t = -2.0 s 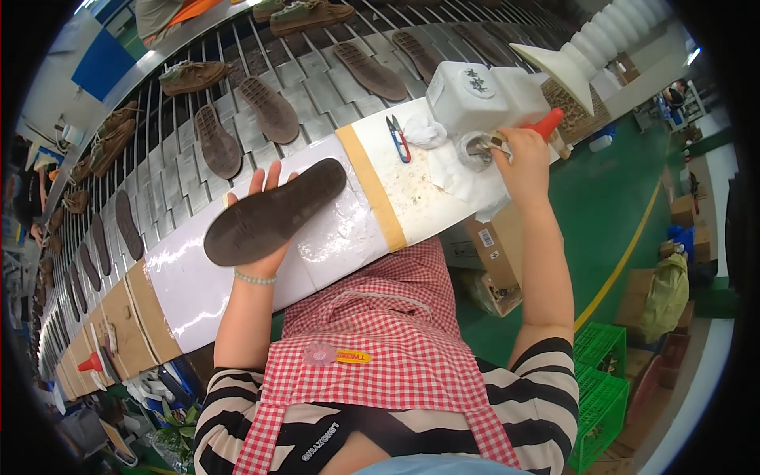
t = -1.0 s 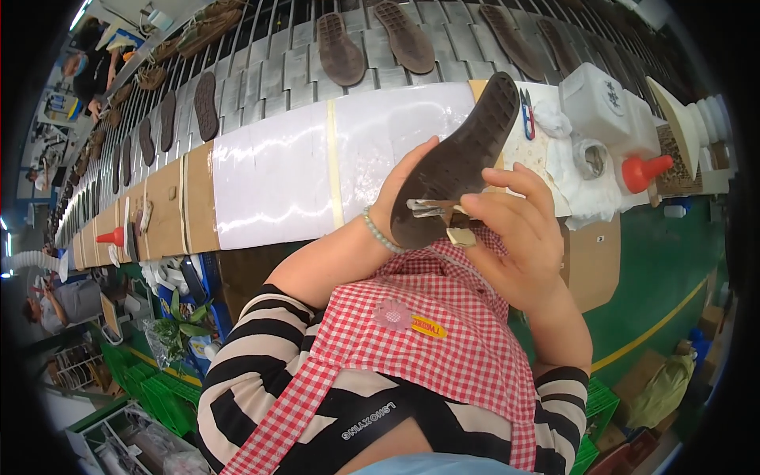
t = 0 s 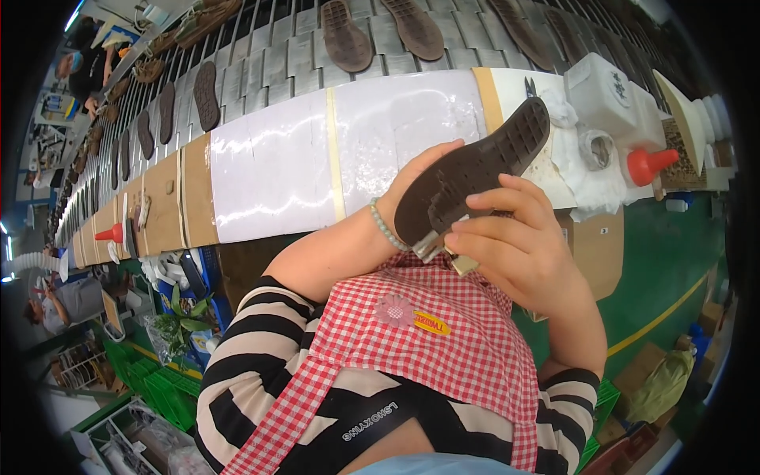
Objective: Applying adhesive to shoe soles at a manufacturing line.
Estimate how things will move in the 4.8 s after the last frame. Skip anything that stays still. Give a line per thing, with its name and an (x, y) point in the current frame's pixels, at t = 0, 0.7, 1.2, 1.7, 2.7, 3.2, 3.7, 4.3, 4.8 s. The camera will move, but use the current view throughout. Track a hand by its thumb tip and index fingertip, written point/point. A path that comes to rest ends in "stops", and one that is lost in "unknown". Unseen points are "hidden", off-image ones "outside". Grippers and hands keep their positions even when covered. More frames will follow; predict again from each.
small glue brush with taped handle: (444, 247) (457, 241) (467, 220) (509, 201) (503, 170) (456, 153) (462, 145) (414, 107) (447, 103)
dark brown shoe sole: (471, 173) (471, 172) (453, 136) (463, 141) (445, 149) (374, 116) (253, 67) (262, 69) (262, 69)
dark brown shoe sole: (205, 96) (205, 96) (205, 96) (205, 96) (205, 96) (205, 96) (205, 96) (209, 92) (144, 116)
left hand: (448, 146)/(490, 159) (450, 140)/(498, 150) (423, 114)/(486, 115) (445, 128)/(491, 128) (409, 128)/(474, 131) (343, 98)/(391, 86) (243, 60)/(245, 62) (258, 82)/(246, 86) (194, 83)/(207, 67)
right hand: (470, 260)/(451, 239) (489, 254)/(477, 230) (476, 243)/(498, 207) (512, 221)/(540, 192) (508, 195)/(537, 155) (474, 175)/(483, 130) (476, 165)/(483, 120) (423, 106)/(421, 98) (444, 106)/(437, 89)

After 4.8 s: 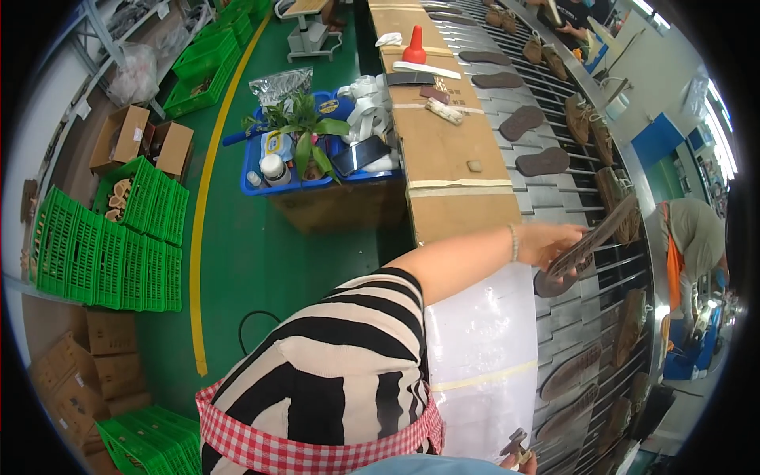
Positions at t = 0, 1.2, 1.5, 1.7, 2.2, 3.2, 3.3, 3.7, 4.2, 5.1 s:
small glue brush with taped handle: (517, 448) outside outside outside outside (476, 465) (471, 461) (450, 449) (446, 453) (440, 460)
dark brown shoe sole: (590, 241) (518, 461) (519, 458) (514, 457) (501, 453) (491, 461) (493, 460) (500, 456) (489, 458) (504, 457)
left hand: (579, 239)/(585, 246) (512, 410)/(507, 434) (513, 400)/(513, 426) unknown
right hand: (515, 448)/(525, 440) outside outside outside outside outside (454, 474)/(483, 473) (436, 464)/(462, 461) (426, 473)/(440, 463) (426, 467)/outside

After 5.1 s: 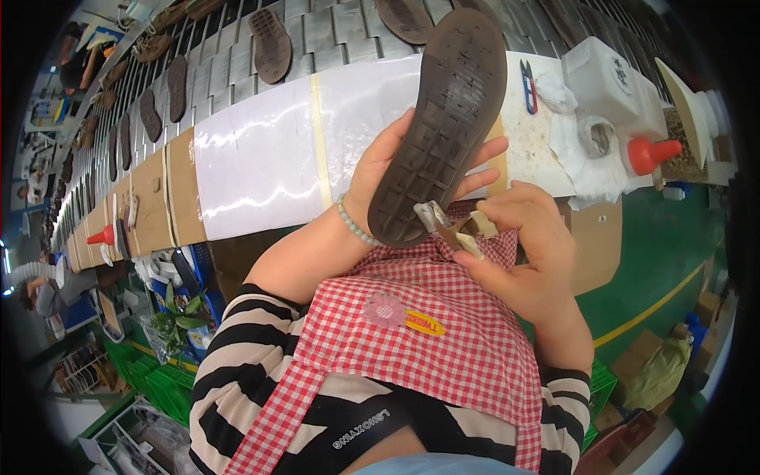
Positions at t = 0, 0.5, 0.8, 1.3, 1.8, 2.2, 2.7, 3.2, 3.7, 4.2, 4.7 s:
small glue brush with taped handle: (452, 229) (489, 186) (517, 165) (565, 126) (609, 142) (610, 154) (466, 177) (420, 195) (407, 229) (420, 228) (458, 218)
dark brown shoe sole: (442, 128) (448, 137) (448, 144) (438, 144) (356, 128) (378, 160) (437, 139) (444, 142) (443, 152) (456, 167) (442, 144)
left hand: (415, 108)/(473, 102) (421, 125)/(479, 124) (420, 134)/(478, 138) (411, 129)/(471, 135) (315, 94)/(360, 77) (326, 122)/(399, 132) (399, 105)/(464, 104) (411, 116)/(467, 118) (413, 116)/(466, 118) (430, 128)/(488, 137) (413, 107)/(474, 111)
right hand: (468, 247)/(492, 211) (490, 217)/(515, 184) (524, 193)/(548, 159) (573, 151)/(594, 124) (611, 152)/(623, 134) (616, 161)/(628, 146) (495, 203)/(507, 158) (453, 220)/(440, 185) (443, 242)/(423, 218) (461, 246)/(442, 225) (473, 248)/(490, 205)

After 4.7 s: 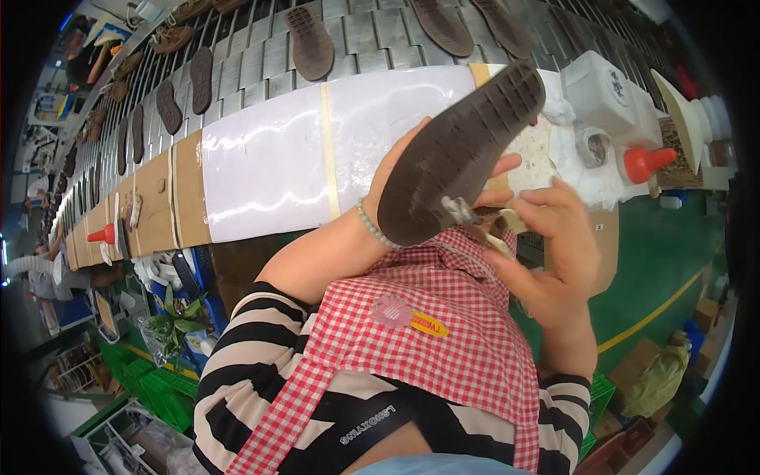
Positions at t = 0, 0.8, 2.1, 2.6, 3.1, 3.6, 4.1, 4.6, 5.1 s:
small glue brush with taped handle: (479, 222) (492, 204) (470, 193) (513, 148) (498, 178) (648, 194) (622, 164) (617, 170) (526, 148)
dark brown shoe sole: (460, 154) (467, 151) (477, 167) (398, 119) (297, 46) stops
dark brown shoe sole: (201, 81) (201, 81) (201, 81) (201, 81) (212, 65) (212, 53) (276, 51) (406, 119) (475, 165)
left hand: (436, 118)/(492, 124) (471, 153)/(501, 129) (453, 158)/(494, 152) (342, 99)/(406, 88) (255, 44)/(246, 41) (202, 60)/(215, 51) (234, 66)/(286, 26) (360, 106)/(417, 103) (425, 155)/(473, 164)
right hand: (491, 251)/(509, 210) (502, 230)/(523, 196) (501, 201)/(512, 161) (523, 176)/(549, 129) (515, 203)/(525, 163) (647, 206)/(665, 187) (622, 170)/(633, 153) (624, 182)/(637, 164) (547, 182)/(556, 136)

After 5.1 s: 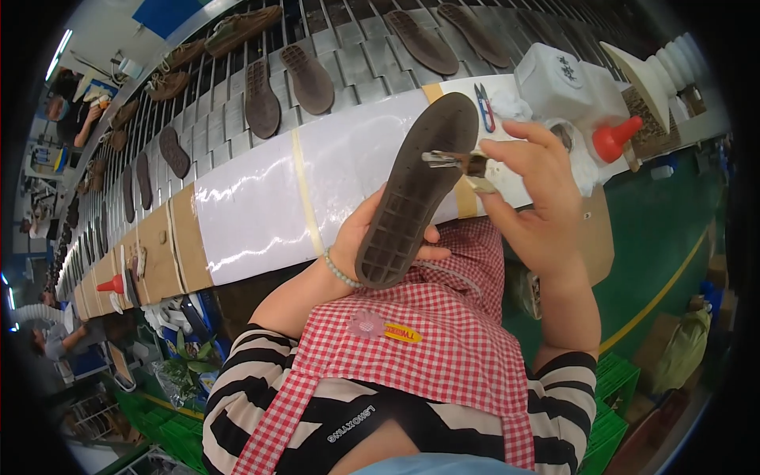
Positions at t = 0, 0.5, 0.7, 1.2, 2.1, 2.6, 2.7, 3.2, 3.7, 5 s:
small glue brush with taped handle: (463, 164) (421, 205) (406, 232) (394, 267) (425, 261) (450, 223) (448, 226) (497, 183) (567, 138) (448, 198)
dark brown shoe sole: (417, 190) (421, 186) (414, 181) (409, 182) (402, 179) (416, 181) (419, 182) (433, 185) (410, 159) (390, 174)
left hand: (386, 184)/(429, 185) (387, 186)/(435, 188) (390, 176)/(432, 173) (394, 167)/(433, 166) (383, 152)/(444, 152) (388, 166)/(446, 158) (387, 167)/(446, 160) (387, 173)/(456, 188) (349, 151)/(419, 139) (376, 153)/(422, 146)
right hand: (494, 190)/(486, 146) (459, 219)/(440, 187) (441, 247)/(420, 220) (430, 276)/(406, 260) (443, 279)/(451, 237) (466, 244)/(476, 209) (465, 247)/(479, 214) (504, 204)/(526, 172) (572, 158)/(590, 135) (484, 216)/(488, 174)

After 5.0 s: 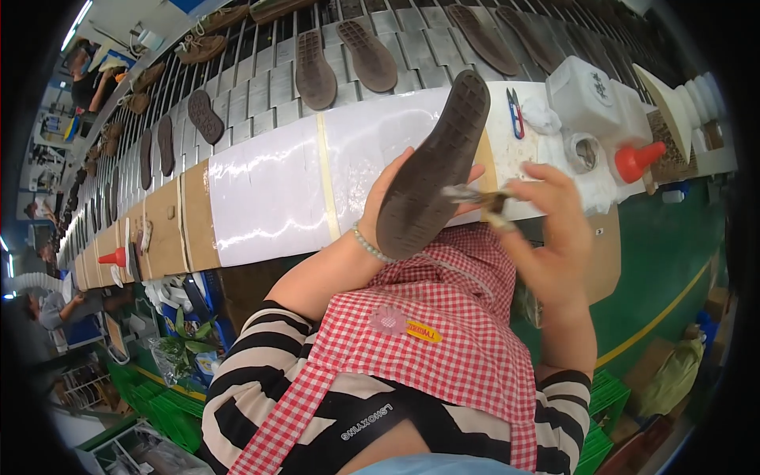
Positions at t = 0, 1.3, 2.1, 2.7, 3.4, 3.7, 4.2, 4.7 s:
small glue brush with taped handle: (482, 199) (427, 248) (442, 243) (470, 217) (508, 178) (522, 162) (485, 173) (426, 216)
dark brown shoe sole: (435, 169) (453, 188) (429, 150) (437, 155) (445, 175) (444, 180) (347, 149) (284, 106)
left hand: (412, 146)/(457, 145) (439, 169)/(473, 172) (405, 127)/(459, 120) (411, 140)/(463, 130) (472, 193)/(477, 166) (410, 162)/(468, 167) (319, 136)/(364, 116) (258, 99)/(275, 88)
right hand: (514, 222)/(525, 182) (460, 259)/(445, 243) (451, 267)/(467, 227) (482, 239)/(499, 210) (510, 201)/(537, 175) (524, 185)/(548, 158) (493, 191)/(514, 160) (435, 226)/(438, 200)

